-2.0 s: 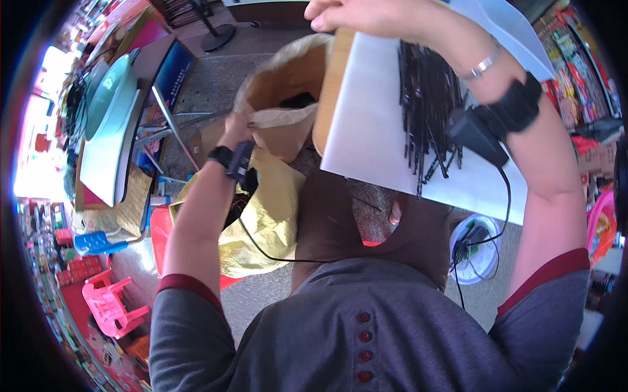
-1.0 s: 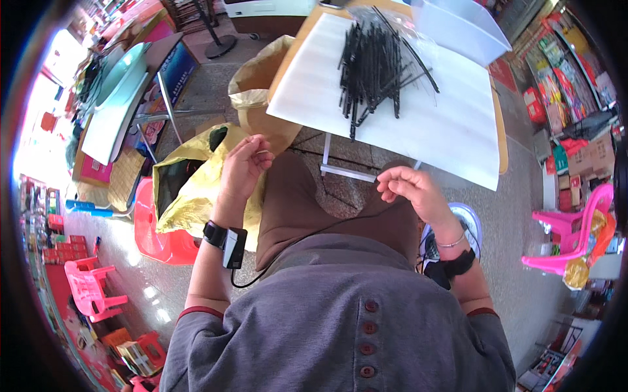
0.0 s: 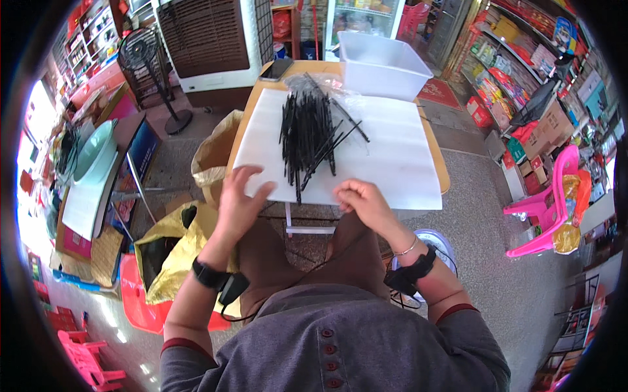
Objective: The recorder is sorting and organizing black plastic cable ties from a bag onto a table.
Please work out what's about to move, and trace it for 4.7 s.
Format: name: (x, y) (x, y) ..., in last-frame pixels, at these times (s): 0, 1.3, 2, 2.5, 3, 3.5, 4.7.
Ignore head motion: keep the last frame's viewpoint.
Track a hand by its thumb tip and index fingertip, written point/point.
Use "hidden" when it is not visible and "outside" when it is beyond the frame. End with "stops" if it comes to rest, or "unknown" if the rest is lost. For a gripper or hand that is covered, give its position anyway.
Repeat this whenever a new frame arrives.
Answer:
black hinged plastic rib: (332, 149) (337, 151) (337, 135) (347, 143) (370, 128) (358, 145) (363, 163)
left hand: (271, 185)/(259, 172) (323, 164)/(303, 123) (305, 150)/(293, 125) (310, 150)/(294, 121) (332, 128)/(327, 124) (274, 140)/(264, 146) (295, 134)/(281, 122)
right hand: (339, 195)/(333, 196) (349, 136)/(353, 130) (348, 139)/(354, 137) (373, 146)/(376, 148) (386, 145)/(391, 149) (364, 152)/(361, 158) (380, 159)/(376, 163)

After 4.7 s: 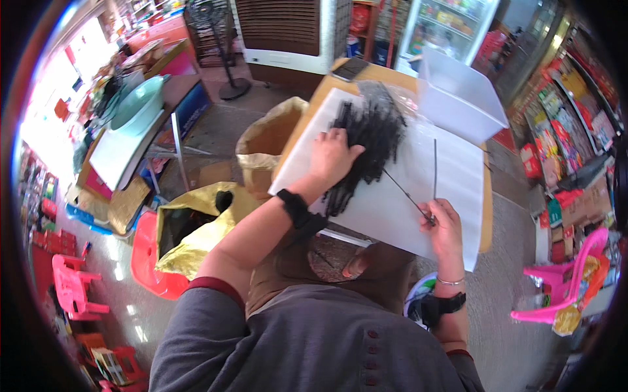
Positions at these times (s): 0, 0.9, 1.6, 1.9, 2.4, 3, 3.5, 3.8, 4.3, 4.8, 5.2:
black hinged plastic rib: (417, 201) (351, 168) (335, 172) (337, 154) (343, 111) (373, 160) (405, 172) (409, 173) (404, 172) (398, 178) (398, 180)
thin metal wire: hidden hidden (430, 178) (430, 178) (430, 178) (430, 178) (430, 178) (434, 172) (441, 162) (423, 164) (422, 165)
left hand: (356, 148)/(344, 130) (357, 168)/(364, 174) (346, 178)/(347, 184) (347, 166)/(345, 175) (360, 124)/(356, 140) (368, 167)/(374, 175) (395, 193)/(399, 190) (400, 185)/(402, 179) (394, 191)/(400, 176) stops
right hand: (434, 201)/(429, 202) (420, 208)/(419, 194) (367, 323)/(364, 315) (359, 323)/(355, 315) (355, 270)/(350, 267) (396, 284)/(394, 283) (438, 186)/(442, 187) (422, 175)/(429, 175) (438, 164)/(436, 161) (423, 166)/(418, 164) (421, 169)/(417, 164)

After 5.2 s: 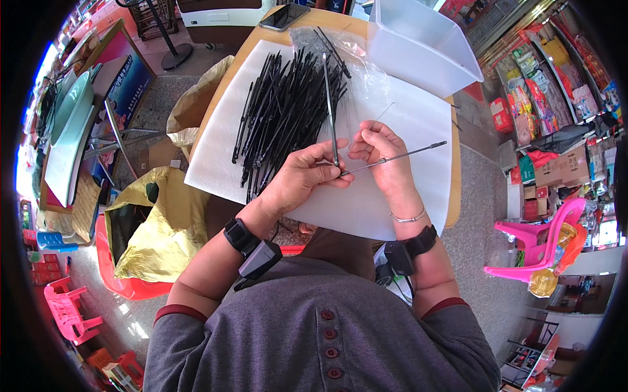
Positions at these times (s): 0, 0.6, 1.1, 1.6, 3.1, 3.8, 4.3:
black hinged plastic rib: (339, 147) (340, 150) (339, 151) (341, 151) (337, 153) (316, 138) (335, 144)
thin metal wire: (371, 125) (371, 126) (369, 128) (369, 128) (363, 122) (376, 124) (363, 138)
left hand: (337, 168)/(345, 145) (337, 170)/(346, 146) (338, 171)/(346, 147) (340, 175)/(349, 148) (335, 182)/(346, 148) (327, 152)/(326, 147) (344, 159)/(344, 158)
right hand: (370, 131)/(364, 125) (370, 131)/(364, 125) (369, 132)/(362, 126) (367, 132)/(361, 128) (364, 131)/(355, 123) (370, 130)/(367, 117) (369, 139)/(360, 138)

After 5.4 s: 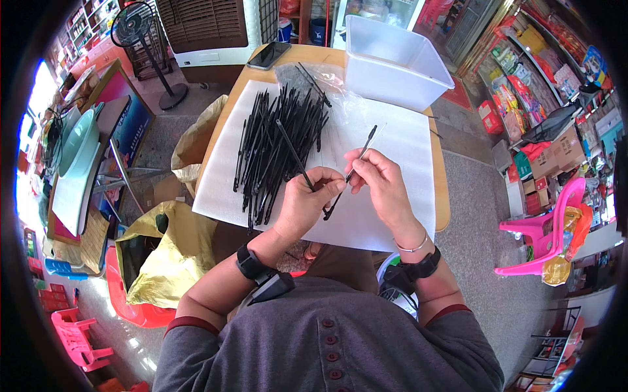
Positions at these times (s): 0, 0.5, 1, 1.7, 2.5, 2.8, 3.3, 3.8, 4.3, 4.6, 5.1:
black hinged plastic rib: (332, 176) (334, 179) (335, 178) (341, 172) (404, 173) stops
black hinged plastic rib: hidden hidden hidden hidden hidden hidden hidden (306, 184) (312, 179) (335, 178) (381, 154)
left hand: (341, 183)/(343, 183) (344, 189)/(339, 185) (348, 192)/(340, 187) (349, 182)/(348, 178) (268, 179)/(259, 169) (268, 182)/(259, 170) (273, 186)/(259, 168) (265, 209)/(255, 155) (278, 210)/(269, 166) (278, 200)/(270, 166) (302, 185)/(308, 169)
right hand: (357, 162)/(347, 160) (354, 165)/(347, 161) (356, 168)/(347, 162) (355, 163)/(352, 156) (340, 171)/(343, 159) (293, 183)/(296, 181) (281, 197)/(296, 195) (283, 224)/(281, 216) (305, 192)/(307, 183) (345, 180)/(341, 179) (402, 155)/(399, 150)

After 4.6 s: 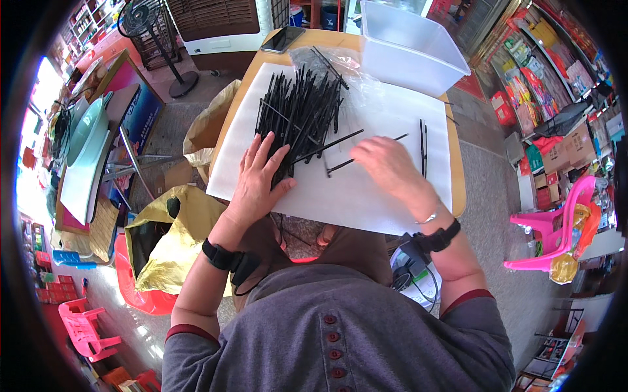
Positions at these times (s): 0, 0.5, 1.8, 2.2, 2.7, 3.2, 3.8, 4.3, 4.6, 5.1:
black hinged plastic rib: (353, 160) (400, 137) (369, 131) (345, 133) (338, 136) (340, 136) (346, 135) stops
thin metal wire: hidden hidden hidden hidden hidden (417, 108) (386, 123) (380, 131) (371, 137) (364, 140)
left hand: (294, 182)/(287, 147) (320, 166)/(325, 150) (348, 164)/(362, 164) (347, 163)/(350, 160) (340, 161)/(343, 154) (340, 166)/(343, 157) (345, 172)/(348, 160) (343, 174)/(346, 157) (342, 176)/(347, 154) (344, 180)/(350, 160)
right hand: (363, 162)/(359, 161) (421, 138)/(418, 133) (367, 133)/(358, 136) (370, 125)/(374, 128) (380, 132)/(383, 132) (417, 105)/(410, 106) (378, 132)/(374, 134) (371, 139)/(366, 137) (364, 145)/(358, 145) (361, 145)/(356, 147)

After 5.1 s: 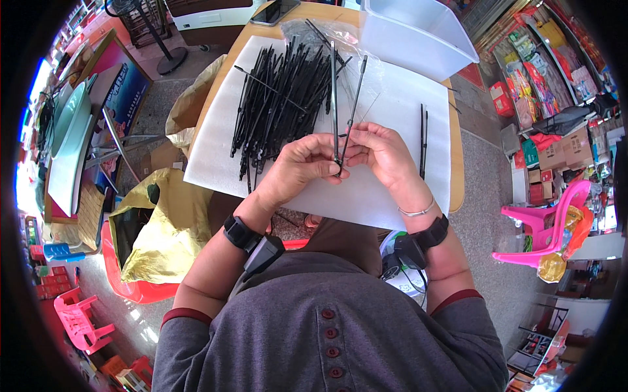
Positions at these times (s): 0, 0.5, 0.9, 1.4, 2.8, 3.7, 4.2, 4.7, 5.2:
black hinged plastic rib: (341, 118) (354, 126) (352, 134) (344, 148) (345, 142) (399, 145) (424, 147) stops
black hinged plastic rib: (308, 152) (308, 152) (308, 152) (308, 152) (308, 152) (308, 152) (296, 167) (317, 199) (276, 235)
thin metal wire: (359, 123) (368, 123) (362, 127) (374, 128) hidden hidden hidden hidden hidden
left hand: (335, 167)/(343, 145) (341, 167)/(334, 165) (346, 159)/(344, 158) (347, 166)/(342, 165) (339, 156)/(344, 152) (270, 135)/(270, 129) (251, 162)/(242, 142) (253, 171)/(242, 140) (262, 218)/(275, 212)
right hand: (356, 129)/(349, 130) (359, 134)/(353, 133) (355, 139)/(348, 139) (361, 143)/(352, 139) (352, 133)/(346, 134) (398, 128)/(405, 113) (331, 152)/(323, 149) (337, 175)/(329, 174) (310, 189)/(303, 187)

